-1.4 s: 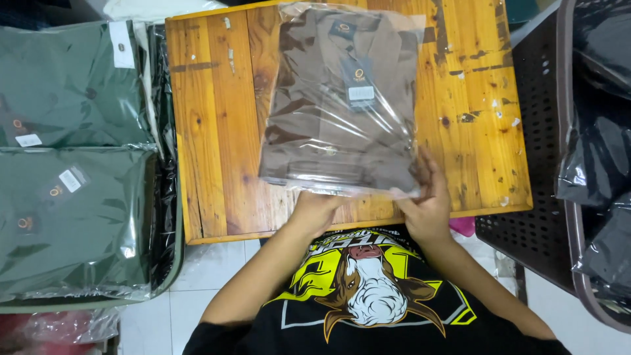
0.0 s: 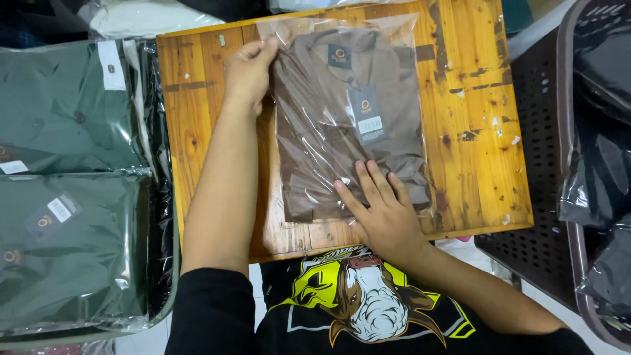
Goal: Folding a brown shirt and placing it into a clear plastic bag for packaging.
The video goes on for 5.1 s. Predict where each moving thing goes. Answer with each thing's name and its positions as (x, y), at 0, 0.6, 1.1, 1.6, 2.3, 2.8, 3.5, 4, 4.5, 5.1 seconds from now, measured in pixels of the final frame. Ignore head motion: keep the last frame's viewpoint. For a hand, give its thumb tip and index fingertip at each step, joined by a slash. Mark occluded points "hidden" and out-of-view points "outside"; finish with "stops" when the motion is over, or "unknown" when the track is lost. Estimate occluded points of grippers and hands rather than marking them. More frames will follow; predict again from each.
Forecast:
brown shirt in clear plastic bag: (349, 124) (348, 114) (349, 76) (353, 73) (354, 71) (348, 73) (346, 68) (344, 58) (351, 64) (351, 76)
left hand: (271, 42)/(275, 47) (275, 162)/(276, 125) (324, 156)/(315, 152) (339, 165)/(330, 149) (342, 153)/(332, 148) (308, 153)/(308, 145) (294, 155)/(280, 137) (318, 153)/(300, 137) (357, 155)/(352, 152) (358, 168)/(356, 164)
right hand: (349, 221)/(339, 181) (345, 207)/(354, 164) (343, 164)/(356, 145) (361, 166)/(362, 141) (364, 161)/(353, 143) (363, 159)/(350, 149) (354, 159)/(347, 139) (353, 153)/(339, 129) (365, 144)/(356, 124) (366, 178)/(361, 154)

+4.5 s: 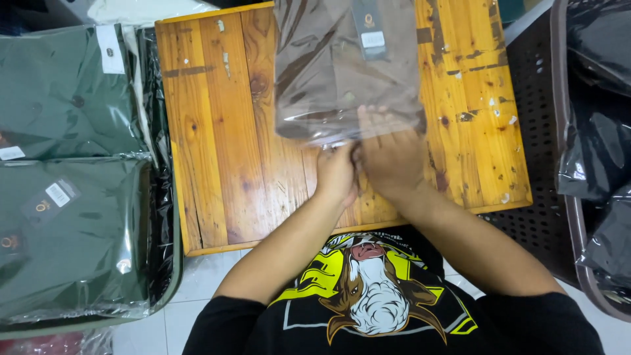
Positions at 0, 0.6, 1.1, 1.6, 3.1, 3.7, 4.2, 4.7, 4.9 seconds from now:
brown shirt in clear plastic bag: (347, 47) (347, 60) (344, 54) (342, 60) (344, 113) (346, 111) (343, 117) stops
left hand: (354, 141)/(350, 139) (356, 155)/(354, 152) (357, 154)/(358, 151) (348, 209)/(349, 206) (382, 217)/(420, 158) (390, 183)/(400, 141) (348, 93)/(327, 51) (345, 90)/(324, 49) (329, 91)/(303, 49)
right hand: (362, 126)/(353, 106) (364, 162)/(358, 137) (366, 166)/(359, 124) (381, 169)/(405, 161) (420, 22)/(413, 28) (381, 83)/(388, 48) (346, 88)/(361, 43) (344, 85)/(360, 41) (359, 88)/(386, 34)

